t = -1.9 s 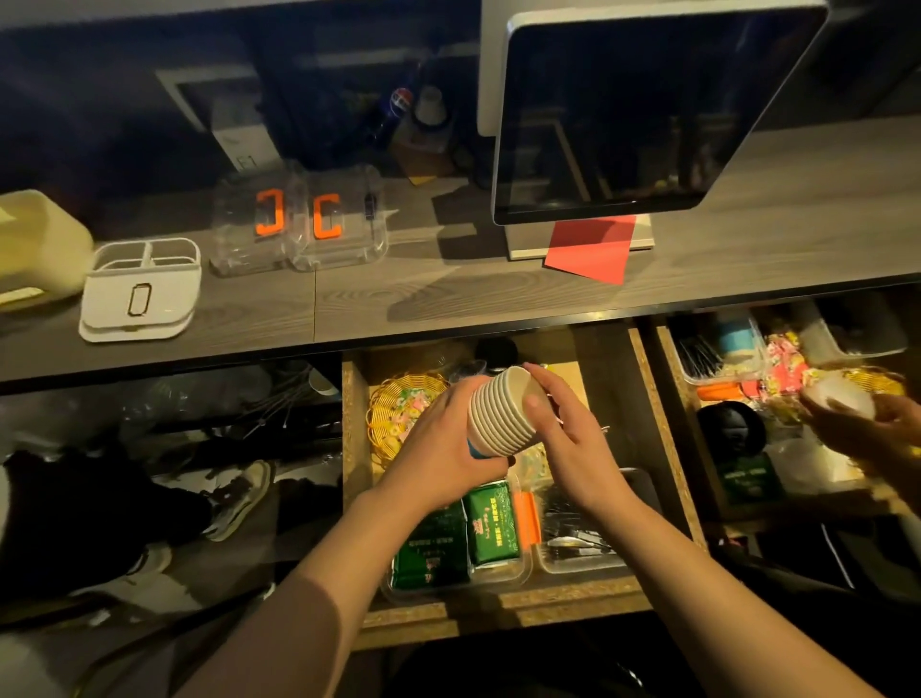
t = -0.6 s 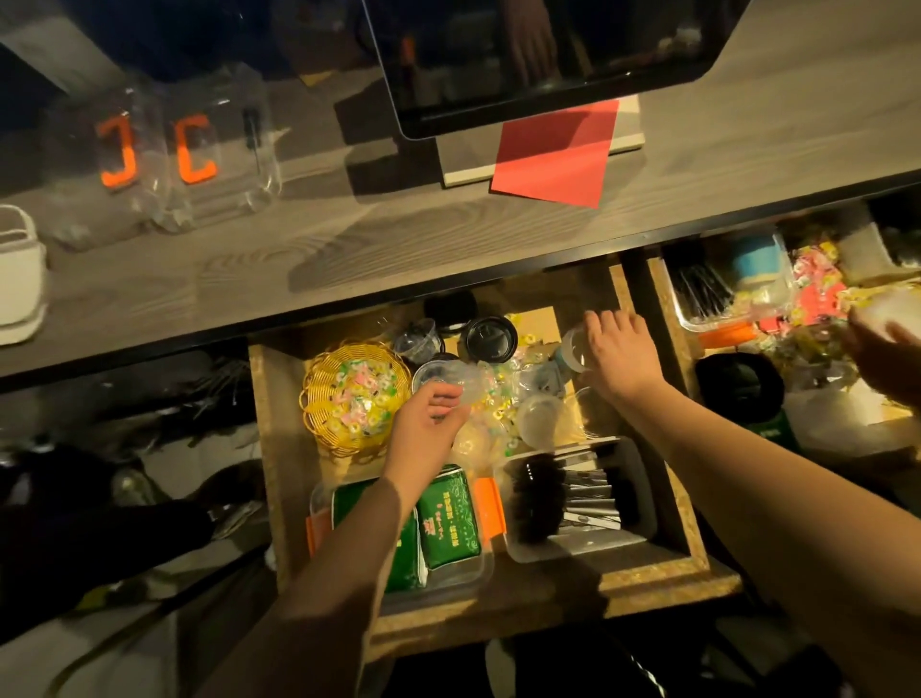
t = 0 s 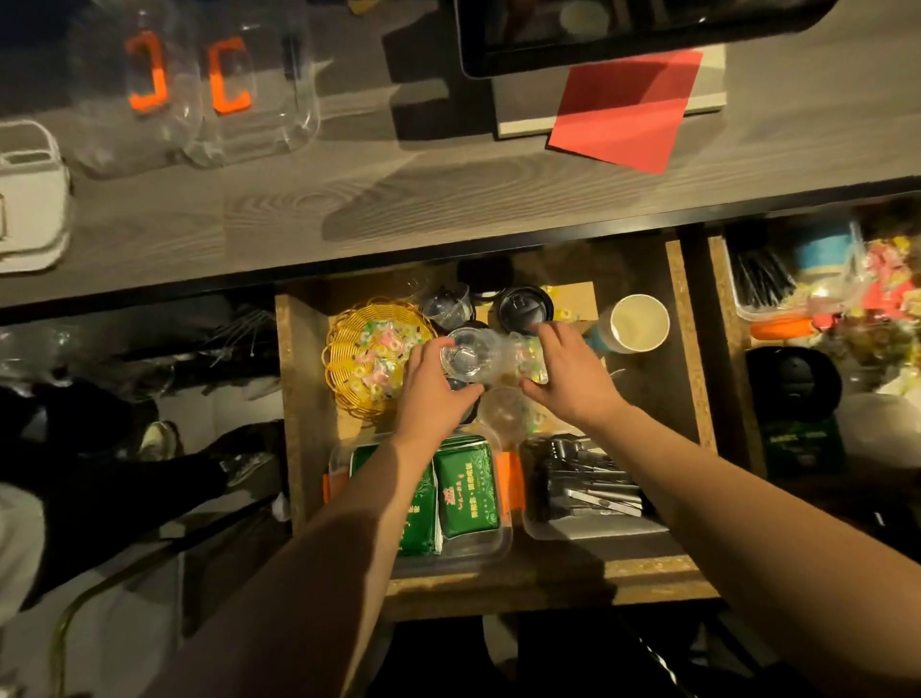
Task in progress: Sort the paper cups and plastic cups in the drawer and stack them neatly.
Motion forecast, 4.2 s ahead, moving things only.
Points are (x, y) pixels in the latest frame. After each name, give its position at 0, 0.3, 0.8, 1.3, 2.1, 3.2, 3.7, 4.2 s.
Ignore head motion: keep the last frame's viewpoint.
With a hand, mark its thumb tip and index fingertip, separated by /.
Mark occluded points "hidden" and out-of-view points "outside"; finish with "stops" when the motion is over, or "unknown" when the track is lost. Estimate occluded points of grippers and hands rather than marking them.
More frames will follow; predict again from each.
stack of clear plastic cups: (472, 355) (479, 356) (486, 356) (483, 344) (398, 401) (304, 513) (286, 521) (347, 470)
left hand: (480, 382)/(454, 339) (478, 390)/(456, 325) (494, 385)/(462, 326) (498, 371)/(464, 316) (415, 432)/(404, 327) (389, 567)/(367, 382) (343, 542)/(335, 415) (365, 474)/(369, 380)
right hand: (519, 380)/(535, 331) (504, 387)/(512, 324) (510, 383)/(514, 330) (507, 382)/(508, 318) (426, 468)/(454, 351) (348, 553)/(383, 377) (311, 521)/(350, 413) (370, 448)/(390, 361)

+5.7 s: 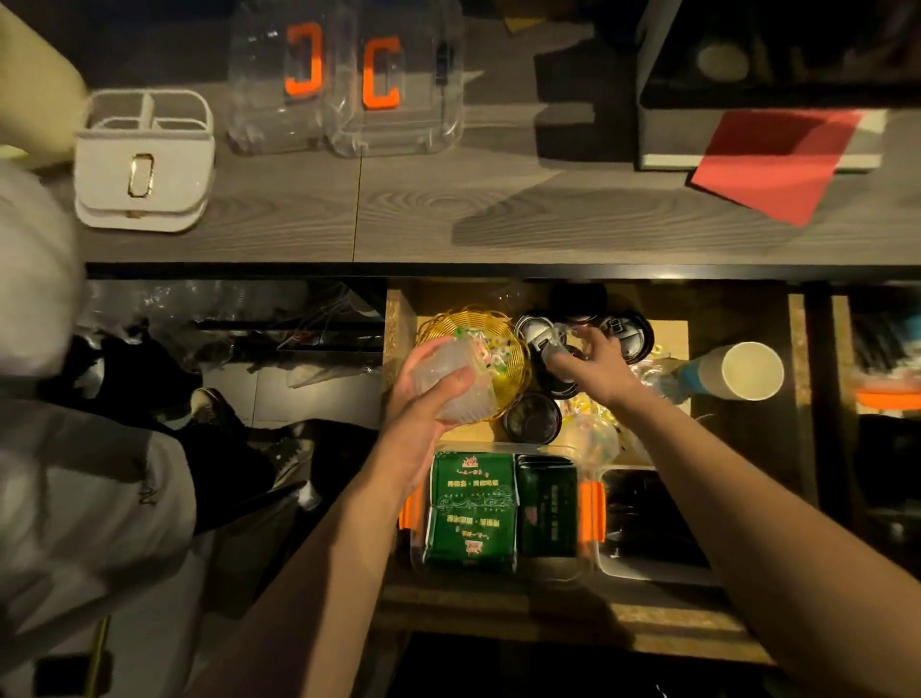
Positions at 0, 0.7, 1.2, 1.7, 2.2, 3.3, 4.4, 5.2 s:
stack of clear plastic cups: (453, 380) (558, 408) (523, 432) (452, 397) (434, 400) (480, 460) (570, 469) (748, 452)
clear plastic cup: (544, 340) (608, 403) hidden hidden hidden hidden hidden hidden
clear plastic cup: (507, 298) hidden hidden hidden (486, 309) (584, 418) (648, 529) hidden
left hand: (474, 378)/(458, 341) (604, 423)/(577, 354) (558, 415)/(535, 372) (458, 384)/(452, 349) (436, 388)/(436, 356) (505, 464)/(490, 397) (623, 521)/(583, 411) (725, 451)/(729, 432)
right hand: (543, 358)/(572, 332) (571, 459)/(580, 343) (540, 458)/(516, 354) (495, 318)/(534, 308) (479, 296)/(505, 315) (586, 402)/(582, 389) (607, 487)/(578, 444) (730, 464)/(786, 434)

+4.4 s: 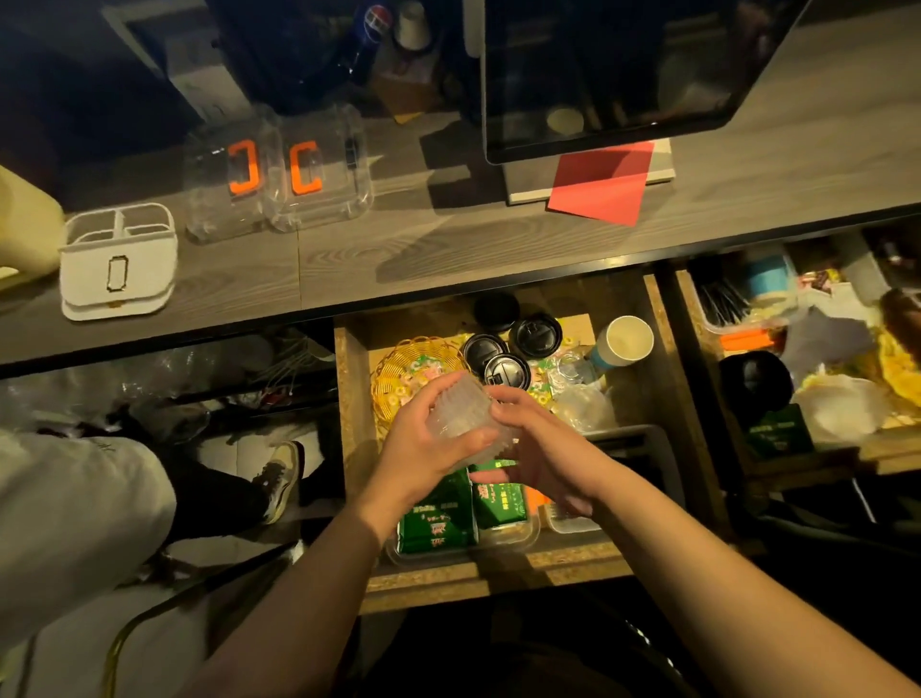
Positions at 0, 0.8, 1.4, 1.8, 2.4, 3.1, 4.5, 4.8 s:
stack of clear plastic cups: (469, 416) (630, 407) (629, 410) (623, 405) (620, 395) (634, 400) stops
left hand: (495, 432)/(472, 374) (616, 402)/(618, 388) (622, 382)/(620, 385) (613, 380)/(616, 381) (590, 371)/(586, 369) (548, 404)/(540, 382) (511, 413)/(511, 406) (520, 398)/(526, 397)
right hand: (485, 414)/(474, 399) (620, 410)/(659, 380) (665, 414)/(648, 421) (660, 409)/(644, 415) (644, 403)/(656, 394) (557, 378)/(569, 338) (521, 454)/(530, 405) (545, 407)/(539, 401)

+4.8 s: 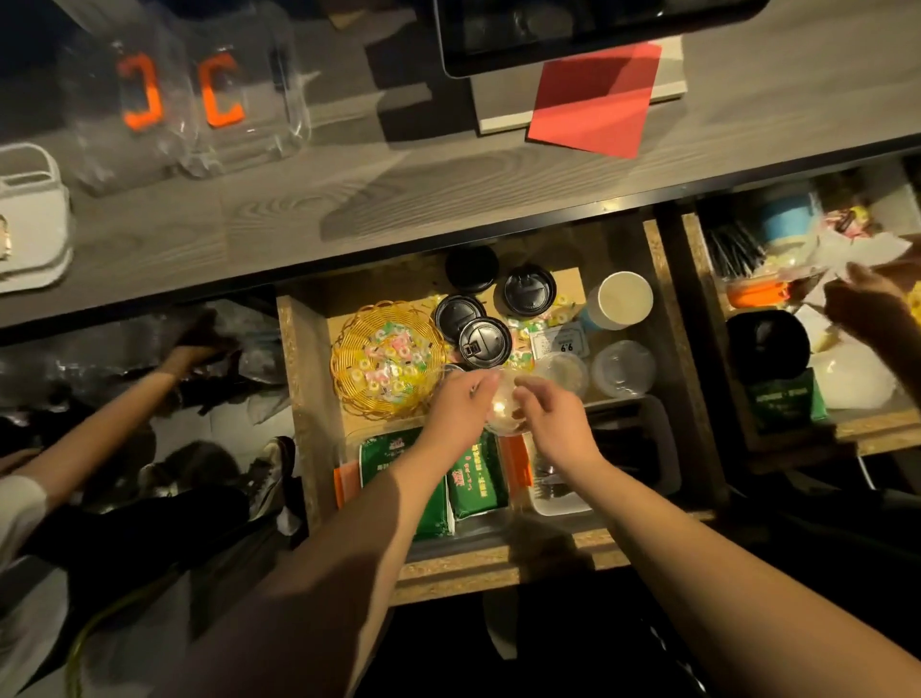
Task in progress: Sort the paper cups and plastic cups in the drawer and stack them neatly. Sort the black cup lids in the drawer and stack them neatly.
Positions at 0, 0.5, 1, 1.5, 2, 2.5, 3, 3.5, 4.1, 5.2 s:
small translucent plastic cup: (502, 403) (510, 396) (508, 393) (506, 391) (536, 376) (580, 377) (573, 376) stops
left hand: (494, 375)/(502, 373) (500, 374)/(496, 372) (487, 380)/(483, 374) (479, 388)/(478, 395) (517, 366)/(509, 367) (562, 369)/(554, 363) (553, 367)/(548, 365) (554, 366)/(540, 359) (436, 377)/(431, 367) (412, 368)/(413, 365)
right hand: (523, 385)/(516, 378) (533, 378)/(531, 391) (528, 377)/(530, 384) (530, 385)/(533, 378) (548, 357)/(558, 363) (607, 375)/(602, 382) (603, 370)/(602, 372) (600, 366)/(604, 362) (486, 379)/(492, 354) (506, 343)/(510, 330)

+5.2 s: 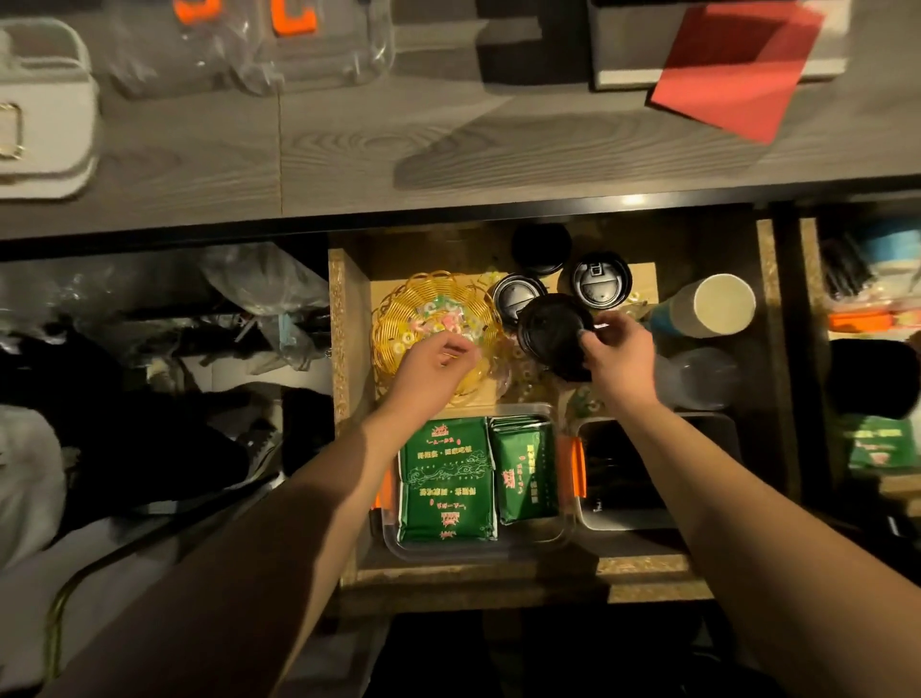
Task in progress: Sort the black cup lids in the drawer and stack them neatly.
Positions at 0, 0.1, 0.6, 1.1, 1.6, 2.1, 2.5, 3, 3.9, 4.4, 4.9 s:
black cup lids: (554, 330) (537, 329) (488, 350) (459, 348) (449, 361) (438, 343) (442, 351) (439, 348) (445, 359) (429, 366) (414, 362)
black cup lids: hidden (610, 350) (610, 350) (610, 350) (610, 350) (569, 341) (563, 348) (543, 315) (456, 366) hidden hidden
left hand: (477, 349)/(478, 346) (482, 326)/(486, 324) (500, 317)/(520, 326) (497, 301)/(511, 319) (467, 298)/(493, 316) (450, 285)/(467, 310) (449, 296)/(466, 318) (453, 296)/(466, 310) (479, 328)/(483, 329) (446, 319)/(453, 328) (432, 333)/(428, 324)
right hand: (584, 335)/(589, 320) (572, 336)/(570, 326) (516, 343)/(507, 339) (445, 400)/(463, 267) (440, 405)/(447, 286) (545, 366)/(580, 309) (562, 376)/(568, 313) (512, 340)/(551, 291) (452, 350)/(465, 288) (510, 332)/(519, 280) (507, 341)/(500, 279)

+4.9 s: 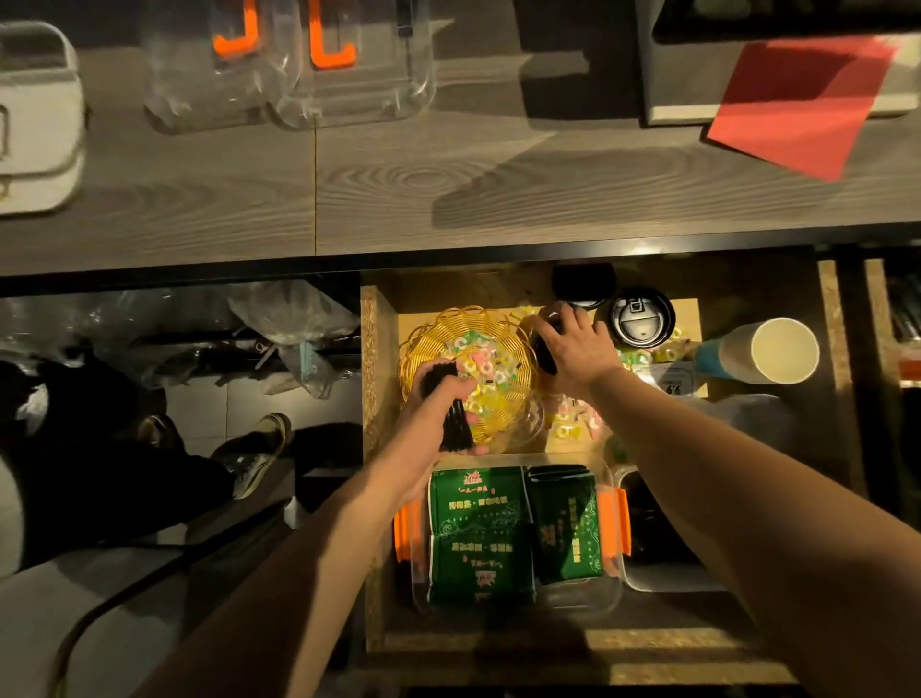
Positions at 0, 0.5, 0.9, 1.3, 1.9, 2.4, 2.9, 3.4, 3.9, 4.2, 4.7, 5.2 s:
black cup lids: (448, 407) (465, 397) (507, 408) (532, 417) (531, 419) (535, 416) (520, 381) (518, 374) (525, 379) (551, 397) (567, 491) (619, 546)
black cup lids: (551, 340) (578, 337) (535, 402) (564, 418) (566, 419) (568, 415) hidden hidden hidden hidden hidden hidden
black cup lids: (640, 318) (640, 318) (640, 318) (640, 318) (640, 318) (640, 318) (645, 315) (625, 313) (637, 349) (617, 391) (613, 447) (657, 474)
left hand: (474, 384)/(466, 370) (488, 367)/(483, 358) (532, 365)/(532, 363) (575, 386)/(565, 382) (542, 369)/(566, 374) (555, 364)/(569, 369) (555, 358)/(547, 354) (556, 362)/(530, 348) (566, 356)/(548, 358) (608, 385)/(581, 365) (690, 533)/(586, 380) (806, 602)/(630, 407)
right hand: (541, 380)/(534, 315) (539, 362)/(585, 303) (519, 459)/(528, 344) (542, 458)/(562, 332) (540, 462)/(565, 338) (542, 476)/(545, 352) (609, 330)/(645, 316) (612, 342)/(653, 296) (623, 362)/(650, 320) (630, 457)/(634, 330) (652, 637)/(638, 365) outside/(670, 377)

